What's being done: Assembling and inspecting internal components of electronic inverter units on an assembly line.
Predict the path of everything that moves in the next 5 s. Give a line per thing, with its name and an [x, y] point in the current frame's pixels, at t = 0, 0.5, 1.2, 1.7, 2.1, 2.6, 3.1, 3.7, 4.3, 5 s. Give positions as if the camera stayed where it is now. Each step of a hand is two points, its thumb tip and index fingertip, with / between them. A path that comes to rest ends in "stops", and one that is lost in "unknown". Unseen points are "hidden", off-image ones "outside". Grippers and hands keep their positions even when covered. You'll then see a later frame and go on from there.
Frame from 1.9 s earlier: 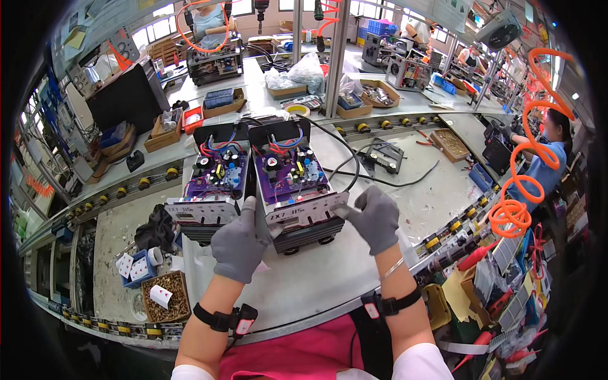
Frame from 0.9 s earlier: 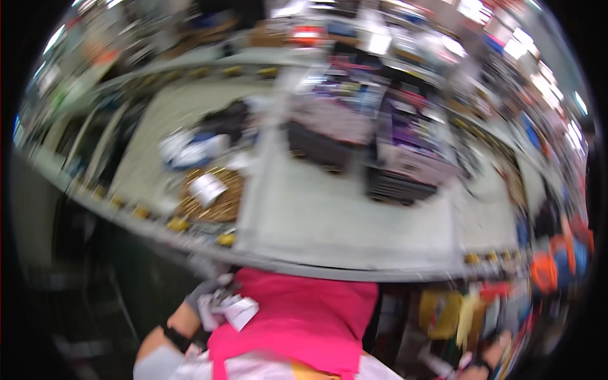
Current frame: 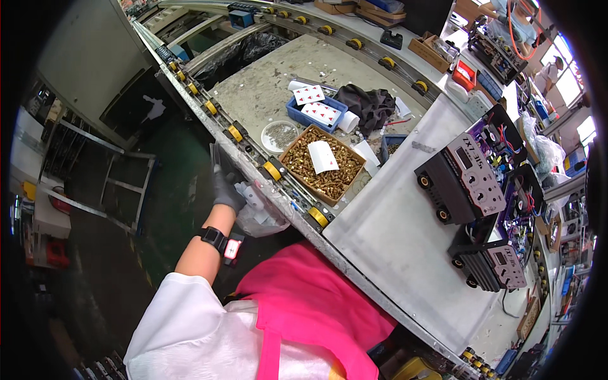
ZX7-315 inverter unit with purple circuit board: [497, 237] [497, 237] [497, 237] [497, 237] [497, 237] [497, 237] [497, 237] [502, 235] [506, 236] [510, 235]
black control knob: hidden hidden hidden hidden hidden [441, 304] [497, 295] [501, 281] [500, 281] [506, 280]
left hand: [218, 167]/[239, 169] [228, 159]/[239, 163] [240, 236]/[235, 227] [435, 296]/[425, 319] [422, 278]/[417, 299] [441, 291]/[432, 305] [442, 269]/[443, 257] [450, 259]/[452, 241] [451, 259]/[454, 244] [445, 250]/[446, 262]
right hand: [465, 376]/[469, 374] [468, 372]/[471, 371] [467, 372]/[470, 370] [407, 333]/[414, 323] [407, 311]/[412, 294] [431, 305]/[447, 297] [492, 296]/[504, 291] [495, 285]/[508, 279] [495, 282]/[506, 278] [485, 292]/[508, 287]

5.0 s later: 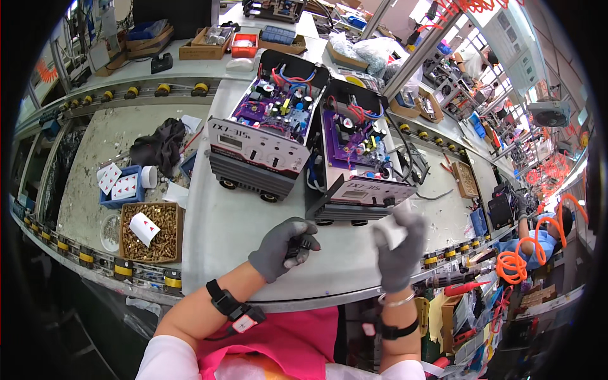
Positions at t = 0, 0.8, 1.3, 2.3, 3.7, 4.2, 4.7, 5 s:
ZX7-315 inverter unit with purple circuit board: [268, 128] [268, 128] [268, 128] [268, 128] [271, 127] [283, 153] stops
black control knob: hidden [311, 251] [381, 204] [375, 205] hidden [375, 203] stops
left hand: [300, 223]/[312, 230] [306, 225]/[308, 217] [308, 226]/[310, 201] [311, 229]/[312, 203] [250, 192]/[249, 188] [277, 257]/[281, 247] [279, 220]/[291, 209] [280, 220]/[292, 209]
right hand: [374, 228]/[395, 208] [313, 258]/[315, 244] [375, 211]/[382, 197] [374, 210]/[377, 199] [359, 219]/[377, 197] [303, 221]/[317, 201] [305, 217]/[302, 201] [309, 225]/[317, 207]

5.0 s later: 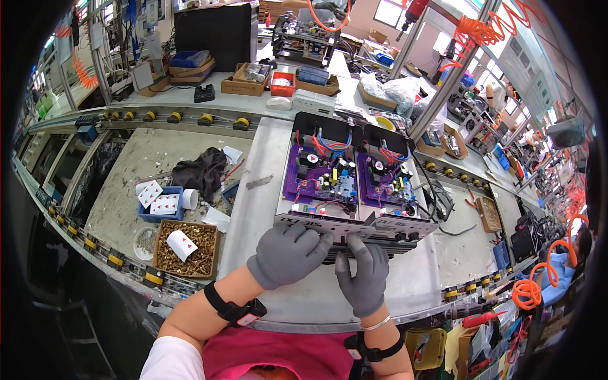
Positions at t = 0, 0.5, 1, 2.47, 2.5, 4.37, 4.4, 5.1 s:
black control knob: hidden hidden [323, 278] [348, 243] stops
black control knob: hidden hidden hidden hidden hidden [328, 275] [329, 275] [331, 250]
left hand: [315, 249]/[327, 239] [308, 264]/[321, 266] [318, 274]/[324, 286] [310, 269]/[318, 265] [310, 268]/[317, 266] [313, 263]/[325, 287] [314, 265]/[325, 283] [314, 270]/[324, 266]
right hand: [340, 255]/[349, 238] [305, 295]/[313, 269] [325, 282]/[329, 261] [343, 250]/[346, 237] [342, 250]/[345, 237] [331, 283]/[329, 270] [333, 283]/[329, 270] [334, 257]/[338, 245]

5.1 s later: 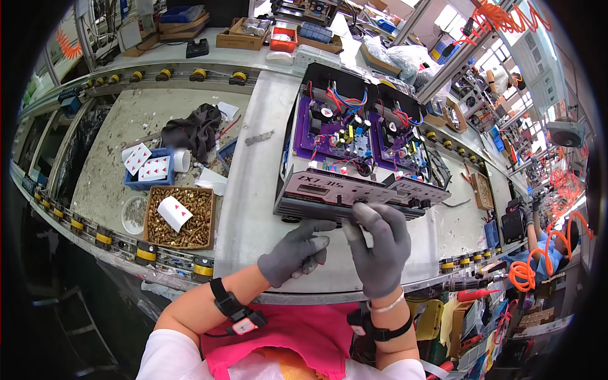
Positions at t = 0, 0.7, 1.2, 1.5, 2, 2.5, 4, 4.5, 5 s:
white sheet of red triangle stickers: [174, 213] [174, 213] [174, 213] [174, 213] [180, 211] [258, 242] [327, 255] [326, 261] [318, 261]
black control knob: [350, 215] [337, 204] stops
left hand: [324, 236]/[332, 231] [329, 241]/[328, 226] [330, 236]/[329, 225] [327, 236]/[330, 229] [175, 218]/[163, 191] [262, 260]/[265, 242] [329, 258]/[326, 247] [328, 265]/[323, 250] [323, 268]/[316, 258]
right hand: [351, 223]/[358, 210] [339, 204]/[339, 201] [337, 208]/[363, 176] [335, 206]/[364, 168] [337, 206]/[361, 168] [286, 256]/[283, 231] [338, 263]/[337, 246] [342, 264]/[338, 250] [335, 271]/[331, 248]

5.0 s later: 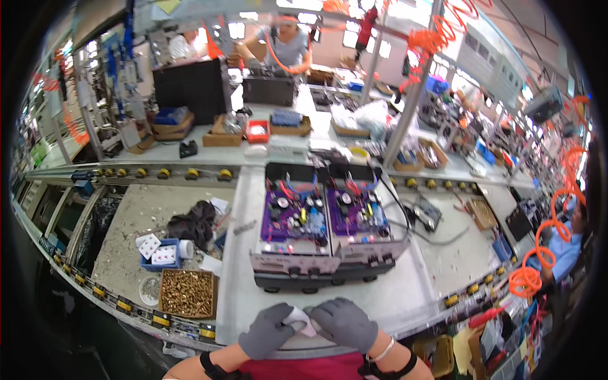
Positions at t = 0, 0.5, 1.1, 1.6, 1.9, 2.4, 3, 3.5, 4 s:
white sheet of red triangle stickers: [300, 321] [298, 315] [303, 315] [304, 309] [296, 302] [301, 319] [298, 336] [257, 350] [175, 353]
round sticker with red triangle: hidden hidden hidden hidden [253, 324] [261, 333] [268, 341] [223, 358] [155, 357]
left hand: [303, 326]/[298, 319] [301, 319]/[296, 314] [305, 320]/[300, 313] [306, 316]/[301, 303] [298, 307]/[292, 297] [308, 316]/[300, 311] [300, 339]/[300, 327] [256, 355]/[257, 345] [175, 353]/[176, 353]
right hand: [315, 327]/[307, 309] [309, 323]/[302, 304] [316, 319]/[310, 304] [325, 318]/[318, 313] [324, 334]/[318, 322] [321, 322]/[317, 311] [340, 312]/[337, 305] [320, 333]/[314, 321] [306, 334]/[302, 329]

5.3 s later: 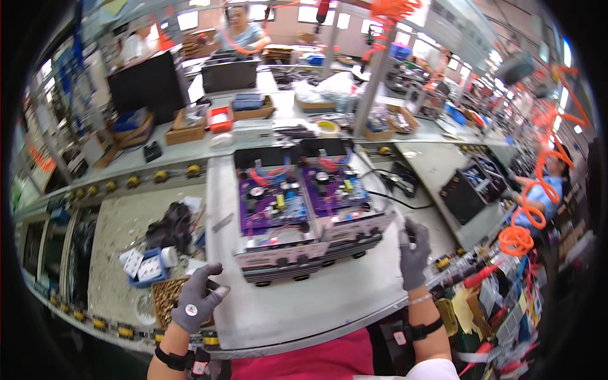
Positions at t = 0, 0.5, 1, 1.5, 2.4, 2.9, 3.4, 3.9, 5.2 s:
ZX7-315 inverter unit with purple circuit board: [342, 199] [333, 204] [277, 212] [152, 226] stops
ZX7-315 inverter unit with purple circuit board: [275, 217] [268, 215] [210, 222] [107, 225] stops
black power cable: [380, 193] [380, 193] [380, 193] [380, 193] [220, 227] [234, 260] [149, 215] [153, 220] [114, 220]
grey conveyor pallet: [304, 294] [315, 292] [297, 279] [236, 264] [251, 245] stops
round sticker with red triangle: [191, 310] [222, 303] [174, 316] [216, 334] [219, 224] [227, 274] [153, 257] [94, 234] [161, 294]
round sticker with red triangle: hidden hidden hidden hidden [202, 215] [214, 257] [68, 202] [76, 233] [145, 287]
left hand: [225, 290]/[216, 269] [253, 285]/[243, 267] [191, 290]/[181, 273] [239, 303]/[224, 279] [238, 213]/[217, 199] [252, 281]/[233, 261] [85, 174]/[86, 171] [97, 224]/[84, 218] [167, 280]/[161, 260]
right hand: [403, 232]/[408, 220] [374, 243]/[370, 229] [319, 263]/[312, 248] [281, 306]/[269, 296] [287, 336]/[281, 329] [287, 335]/[285, 331] [290, 336]/[285, 332] [288, 335]/[286, 332] [358, 253]/[352, 247]

